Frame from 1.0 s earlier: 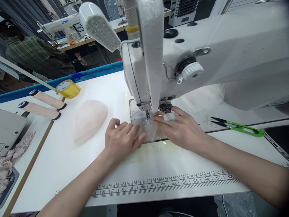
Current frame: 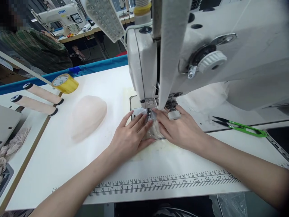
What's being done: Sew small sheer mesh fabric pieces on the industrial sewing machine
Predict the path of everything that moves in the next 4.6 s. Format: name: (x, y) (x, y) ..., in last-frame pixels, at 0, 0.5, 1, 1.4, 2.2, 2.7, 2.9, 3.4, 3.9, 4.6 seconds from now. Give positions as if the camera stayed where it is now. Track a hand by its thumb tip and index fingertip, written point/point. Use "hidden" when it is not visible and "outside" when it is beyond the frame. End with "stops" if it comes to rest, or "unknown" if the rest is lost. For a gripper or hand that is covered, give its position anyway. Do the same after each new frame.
sheer pale pink mesh piece: (153, 127) (153, 126) (151, 126) (152, 128) (153, 118) (154, 133) (154, 130) (152, 128) (151, 126) (151, 125)
left hand: (155, 138)/(154, 120) (155, 138)/(153, 120) (146, 133)/(151, 131) (145, 128)/(150, 118) (146, 118)/(145, 123) (147, 129)/(151, 125) (147, 136)/(154, 128) (147, 135)/(153, 125) (146, 130)/(152, 122) (151, 137)/(153, 127)
right hand: (161, 122)/(158, 120) (161, 122)/(157, 118) (156, 148)/(155, 128) (158, 128)/(155, 126) (154, 117)/(159, 120) (158, 133)/(157, 135) (162, 135)/(155, 137) (161, 134)/(153, 135) (161, 129)/(154, 129) (160, 128)/(154, 126)

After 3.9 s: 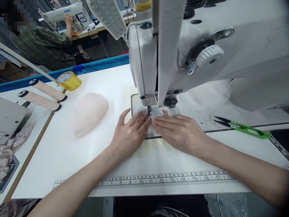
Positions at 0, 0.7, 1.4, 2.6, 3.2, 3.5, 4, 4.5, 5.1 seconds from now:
sheer pale pink mesh piece: (151, 124) (151, 123) (150, 123) (154, 127) (148, 134) (145, 137) (148, 135) (149, 140) (149, 140)
left hand: (146, 127)/(152, 120) (150, 135)/(153, 125) (150, 129)/(150, 119) (147, 133)/(156, 126) (138, 125)/(138, 130) (149, 137)/(151, 120) (147, 134)/(147, 132) (148, 131)/(153, 129) (147, 129)/(152, 127)
right hand: (161, 126)/(154, 127) (160, 126)/(154, 124) (164, 121)/(153, 119) (165, 118)/(155, 117) (155, 133)/(158, 135) (155, 135)/(155, 137) (155, 130)/(154, 128) (157, 129)/(153, 131) (158, 128)/(154, 130)

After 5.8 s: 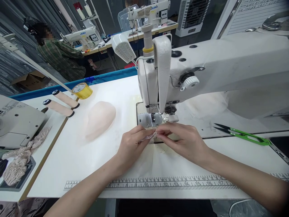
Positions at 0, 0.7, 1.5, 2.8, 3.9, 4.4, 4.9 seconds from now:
sheer pale pink mesh piece: (154, 142) (153, 142) (153, 143) (152, 154) (156, 139) (156, 137) (157, 135)
left hand: (150, 134)/(155, 132) (150, 134)/(156, 133) (151, 135)/(156, 134) (156, 144)/(154, 147) (155, 139)/(157, 128) (154, 135)/(156, 125) (155, 136)/(157, 125)
right hand: (160, 133)/(158, 134) (161, 134)/(158, 135) (161, 136)/(157, 137) (159, 137)/(158, 141) (165, 131)/(160, 129) (166, 129)/(160, 127) (164, 128)/(159, 124)

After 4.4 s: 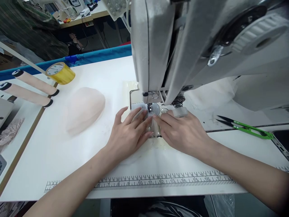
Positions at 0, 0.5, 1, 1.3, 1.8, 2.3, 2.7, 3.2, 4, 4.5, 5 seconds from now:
sheer pale pink mesh piece: (153, 131) (154, 129) (153, 130) (153, 129) (153, 128) (153, 127) (154, 126) (150, 126) (154, 126) (152, 121) (151, 120)
left hand: (151, 129)/(154, 118) (152, 130)/(154, 117) (152, 134)/(153, 120) (151, 131)/(153, 118) (151, 130)/(153, 117) (151, 128)/(152, 116) (154, 136)/(152, 125) (134, 124)/(146, 122) (148, 136)/(156, 129) (147, 132)/(155, 125) (146, 127)/(154, 120)
right hand: (165, 122)/(158, 119) (163, 121)/(156, 116) (162, 123)/(156, 119) (162, 122)/(156, 117) (163, 121)/(156, 117) (163, 120)/(156, 114) (164, 119)/(155, 114) (162, 122)/(158, 125) (164, 124)/(160, 129) (163, 122)/(159, 127) (158, 122)/(155, 120)

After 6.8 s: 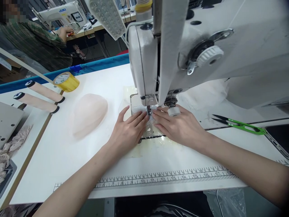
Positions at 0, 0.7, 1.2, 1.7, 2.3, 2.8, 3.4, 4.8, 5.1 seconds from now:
left hand: (146, 124)/(152, 118) (138, 120)/(146, 117) (142, 123)/(151, 119) (141, 127)/(152, 119) (141, 126)/(151, 118) (142, 125)/(149, 116) (143, 125)/(149, 117) stops
right hand: (156, 122)/(155, 117) (158, 126)/(150, 129) (158, 120)/(156, 117) (157, 119)/(157, 116) (155, 127)/(155, 120) (159, 121)/(153, 125) stops

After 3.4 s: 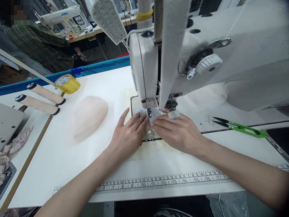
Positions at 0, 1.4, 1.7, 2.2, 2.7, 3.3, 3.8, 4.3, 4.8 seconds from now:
sheer pale pink mesh piece: (150, 119) (151, 119) (150, 119) (149, 116) (148, 114) (142, 149) (99, 203) (64, 126) (86, 115)
left hand: (143, 128)/(149, 119) (145, 129)/(150, 119) (145, 128)/(150, 119) (144, 123)/(148, 113) (143, 122)/(146, 110) (140, 141)/(135, 142) (93, 199)/(108, 149) (42, 109)/(61, 112) (72, 111)/(75, 105)
right hand: (160, 124)/(153, 127) (156, 128)/(154, 126) (156, 129)/(154, 126) (155, 126)/(151, 119) (158, 123)/(153, 116) (155, 154)/(149, 142) (101, 184)/(89, 202) (66, 121)/(55, 107) (95, 106)/(87, 96)

